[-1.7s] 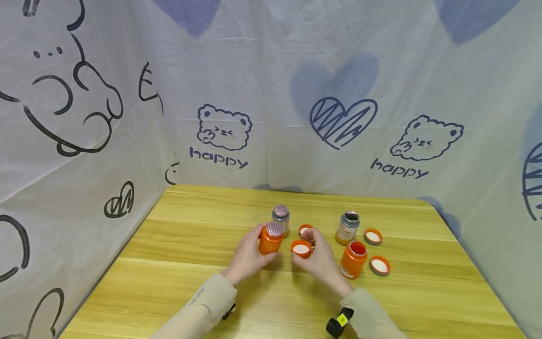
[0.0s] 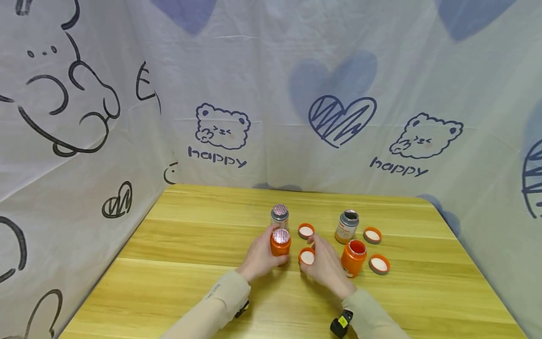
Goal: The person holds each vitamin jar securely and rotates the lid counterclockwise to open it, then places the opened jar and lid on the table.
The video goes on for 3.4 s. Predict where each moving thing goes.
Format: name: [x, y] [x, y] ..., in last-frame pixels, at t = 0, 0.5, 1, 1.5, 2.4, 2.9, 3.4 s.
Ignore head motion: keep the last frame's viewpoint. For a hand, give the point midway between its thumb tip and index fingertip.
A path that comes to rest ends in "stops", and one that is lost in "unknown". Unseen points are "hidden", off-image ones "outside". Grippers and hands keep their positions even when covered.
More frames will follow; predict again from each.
left hand: [282, 237] [282, 238] [281, 241] [281, 245] [280, 249] [279, 248] [272, 243]
right hand: [300, 249] [300, 250] [300, 251] [301, 251] [300, 250] [300, 249] [301, 237]

